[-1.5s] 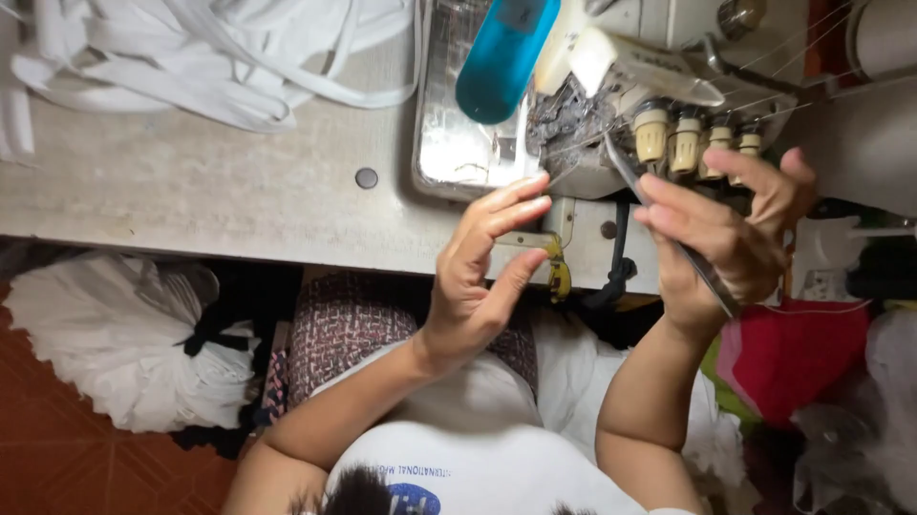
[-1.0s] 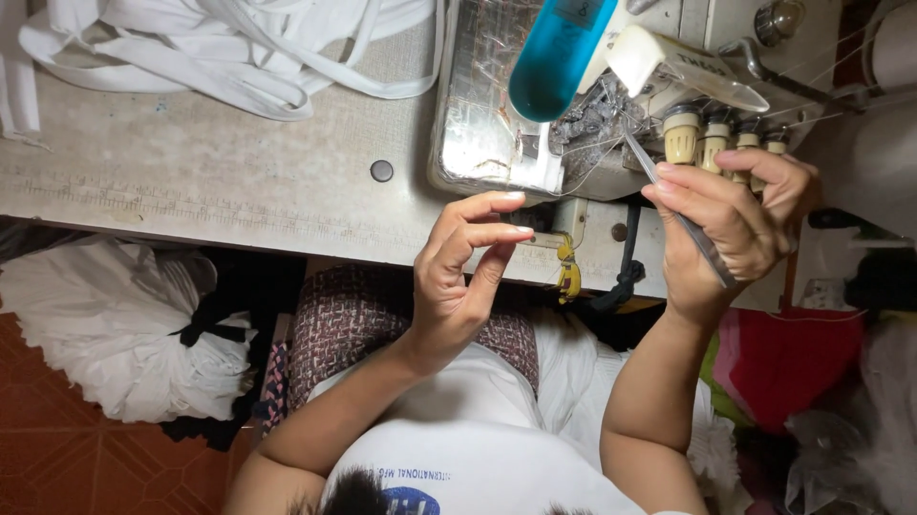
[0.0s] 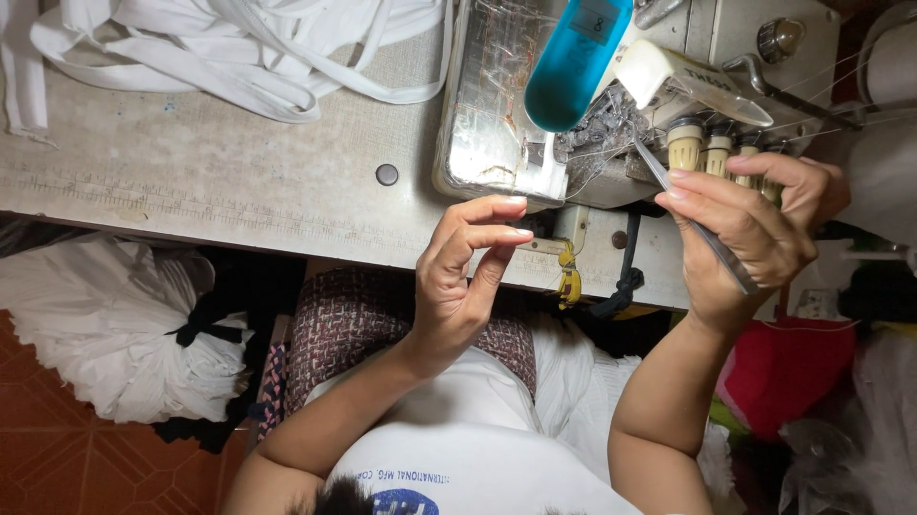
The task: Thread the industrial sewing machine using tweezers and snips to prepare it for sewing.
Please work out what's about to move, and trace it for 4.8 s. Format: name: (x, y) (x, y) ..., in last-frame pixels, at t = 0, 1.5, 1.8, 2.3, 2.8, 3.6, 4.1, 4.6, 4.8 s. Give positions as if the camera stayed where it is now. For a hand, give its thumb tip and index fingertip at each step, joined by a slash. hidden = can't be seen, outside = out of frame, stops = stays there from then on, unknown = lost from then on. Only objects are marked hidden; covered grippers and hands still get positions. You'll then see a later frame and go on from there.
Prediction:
metal tweezers: (692, 216) (710, 209) (711, 197) (727, 218) (760, 335) (705, 316) (694, 319) (715, 215) (727, 211)
thin white sewing thread: (596, 163) (605, 164) (598, 162) (599, 160) (610, 168) (603, 176) (600, 177) (615, 153) (629, 142)
left hand: (509, 244)/(523, 238) (514, 243)/(531, 237) (513, 245)/(528, 239) (541, 222)/(557, 196) (531, 212)/(531, 212) (611, 233)/(623, 231) (605, 234)/(621, 225) (569, 219)/(577, 181) (555, 205)/(567, 183)
right hand: (664, 177)/(665, 190) (677, 171)/(696, 182) (680, 165)/(702, 176) (700, 193)/(727, 200) (735, 328)/(769, 339) (674, 301)/(708, 317) (646, 297)/(672, 315) (683, 174)/(704, 201) (685, 166)/(701, 196)

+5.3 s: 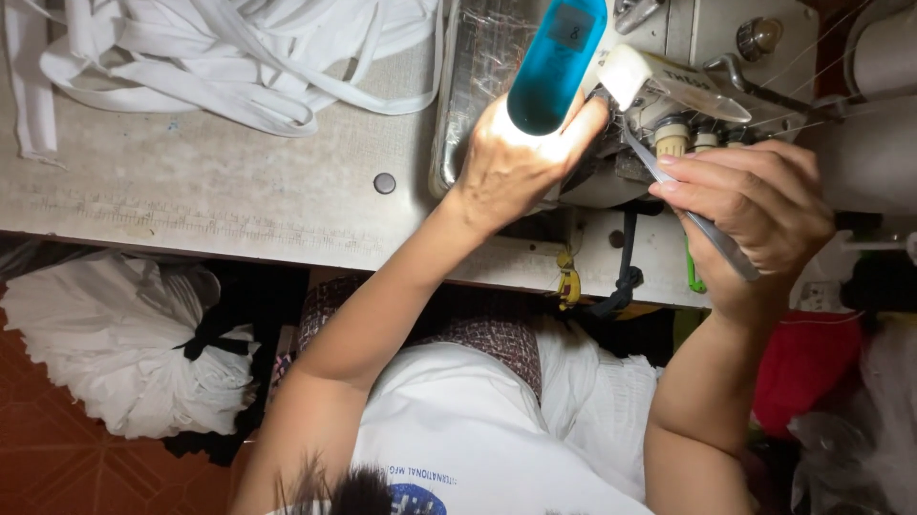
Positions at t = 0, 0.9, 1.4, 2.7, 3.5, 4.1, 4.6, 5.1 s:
metal tweezers: (688, 206) (690, 200) (685, 200) (700, 193) (713, 188) (719, 190) (709, 194) (711, 190)
left hand: (567, 95)/(596, 95) (556, 111)/(590, 115) (555, 115)/(594, 113) (555, 118)/(595, 114) (553, 123)/(594, 114) stops
right hand: (654, 165)/(658, 188) (669, 160)/(657, 189) (683, 167)/(656, 189) (662, 153)/(663, 179) (658, 156)/(677, 174) (669, 157)/(676, 177) stops

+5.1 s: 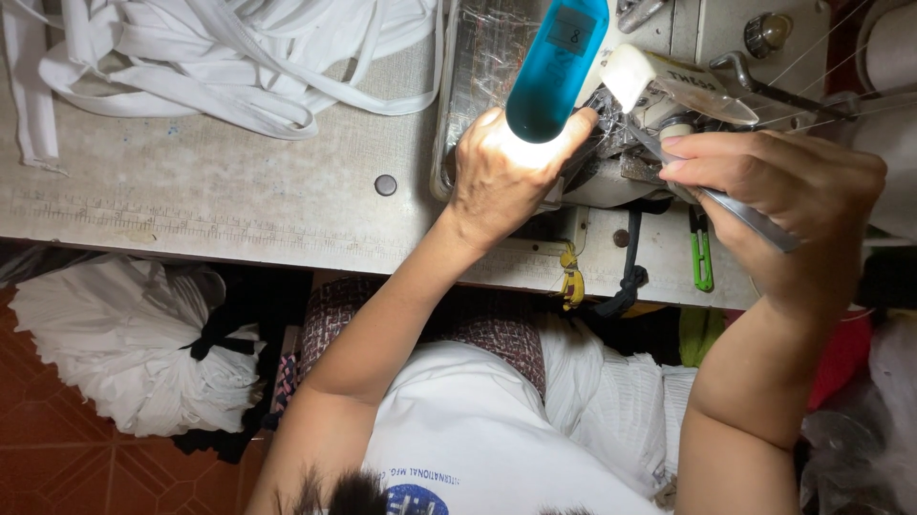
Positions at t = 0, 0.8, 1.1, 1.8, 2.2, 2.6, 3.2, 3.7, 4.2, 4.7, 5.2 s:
metal tweezers: (708, 187) (702, 187) (705, 183) (700, 185) (699, 185) (701, 181) (721, 172) (722, 169) (719, 182) (713, 181) (724, 176)
right hand: (671, 149)/(669, 173) (651, 152)/(659, 166) (656, 146)/(667, 165) (651, 151)/(661, 166) (647, 148)/(658, 163) (642, 151)/(662, 160) (653, 150)/(687, 159) (662, 139)/(689, 157) (684, 141)/(672, 169) (662, 150)/(674, 164) (661, 146)/(686, 157)

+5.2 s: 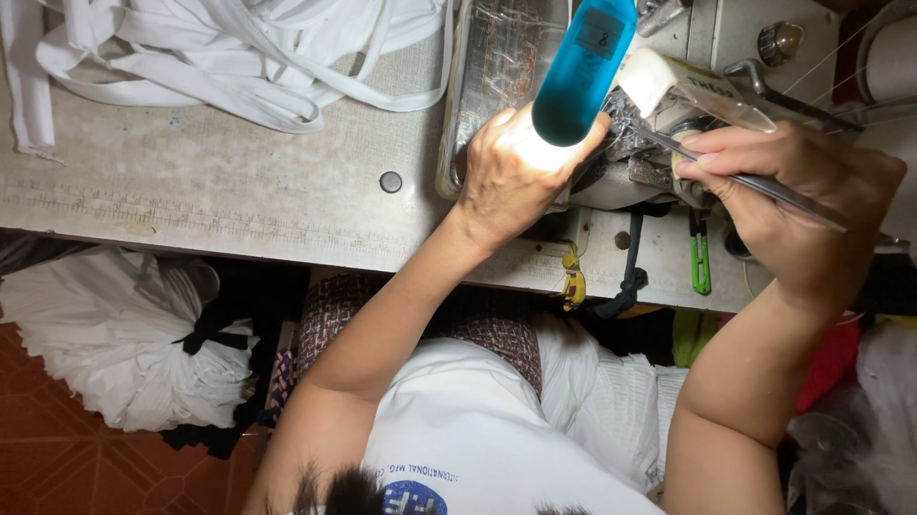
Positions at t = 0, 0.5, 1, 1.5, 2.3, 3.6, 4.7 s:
metal tweezers: (736, 177) (757, 180) (740, 184) (732, 193) (724, 187) (752, 164) (737, 165)
thin white sewing thread: (620, 133) (635, 136) (629, 136) (631, 138) (629, 136) (647, 119) (649, 121)
left hand: (567, 121)/(606, 117) (560, 123)/(608, 117) (565, 128)/(607, 122) (559, 125)/(607, 121) (564, 118)/(607, 110) (603, 102)/(603, 99) (604, 107)/(600, 103)
right hand: (674, 146)/(699, 158) (678, 156)/(708, 171) (691, 155)/(695, 175) (693, 156)/(689, 180) (689, 148)/(685, 174) (695, 142)/(716, 155) (685, 142)/(704, 155)

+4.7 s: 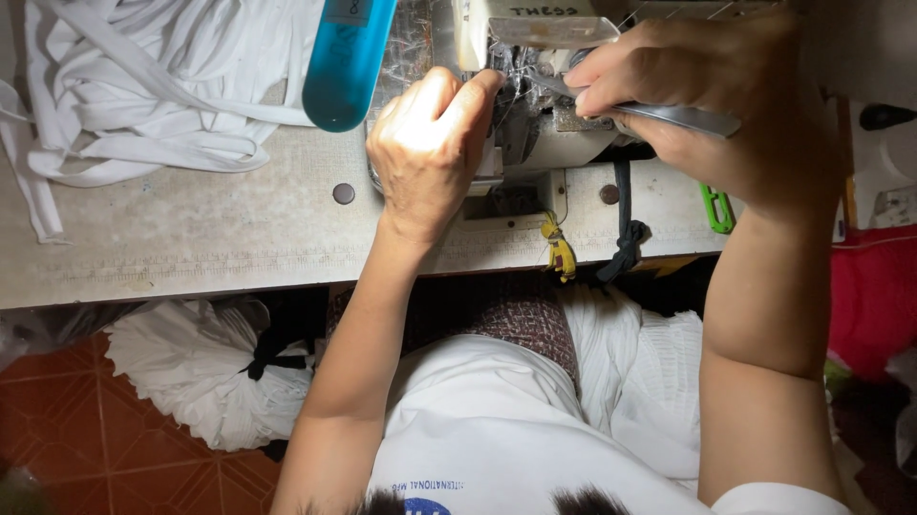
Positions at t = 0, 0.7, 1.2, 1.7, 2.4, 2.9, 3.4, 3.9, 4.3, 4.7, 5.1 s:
metal tweezers: (635, 107) (656, 114) (664, 126) (662, 169) (639, 136) (623, 143) (615, 136) (625, 126) (619, 129) (636, 119) (640, 119)
thin white sewing thread: (524, 86) (512, 96) (514, 113) (514, 122) (515, 92) stops
left hand: (492, 81)/(490, 78) (504, 102)/(494, 77) (526, 127)/(524, 95) (493, 142)/(502, 136) (473, 88)/(493, 71) (497, 105)/(504, 80) (494, 104)/(505, 81) (494, 106)/(505, 80) (491, 107)/(504, 80) (496, 105)/(506, 82) (498, 107)/(507, 83)
right hand: (578, 95)/(588, 107) (589, 116)/(606, 121) (616, 132)/(640, 133) (621, 179)/(651, 176) (585, 108)/(596, 129) (589, 99)/(583, 133) (562, 98)/(568, 129) (581, 92)/(579, 121) (570, 93)/(566, 121) (579, 96)/(583, 118) (581, 93)/(583, 116)

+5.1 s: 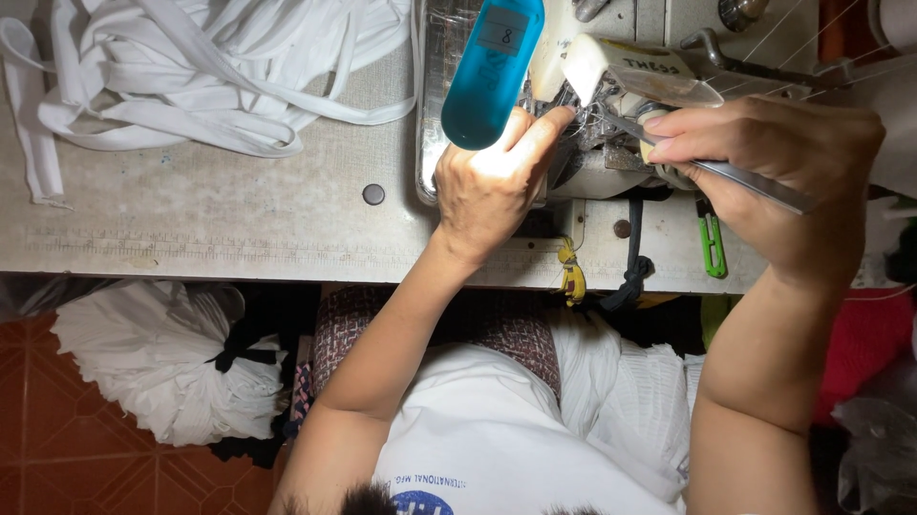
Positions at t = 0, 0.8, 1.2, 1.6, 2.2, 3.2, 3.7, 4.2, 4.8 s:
metal tweezers: (705, 163) (690, 161) (712, 155) (699, 158) (681, 173) (675, 167) (686, 159) (661, 158) (680, 195)
thin white sewing thread: (585, 120) (584, 122) (587, 119) (586, 120) (585, 121) (583, 121) (582, 118) (577, 116) (534, 118)
left hand: (554, 130)/(566, 108) (555, 132)/(569, 110) (555, 130)/(568, 109) (554, 129)/(569, 109) (551, 127)/(569, 113) (554, 131)/(571, 113) (555, 129)/(569, 113) (556, 132)/(570, 113) (524, 113)/(524, 90)
right hand: (649, 131)/(653, 152) (641, 129)/(641, 153) (643, 135)/(669, 146) (645, 125)/(654, 147) (643, 136)/(642, 156) (634, 137)/(633, 151) (623, 134)/(652, 143) (605, 136)/(630, 137) (635, 191)/(671, 191)

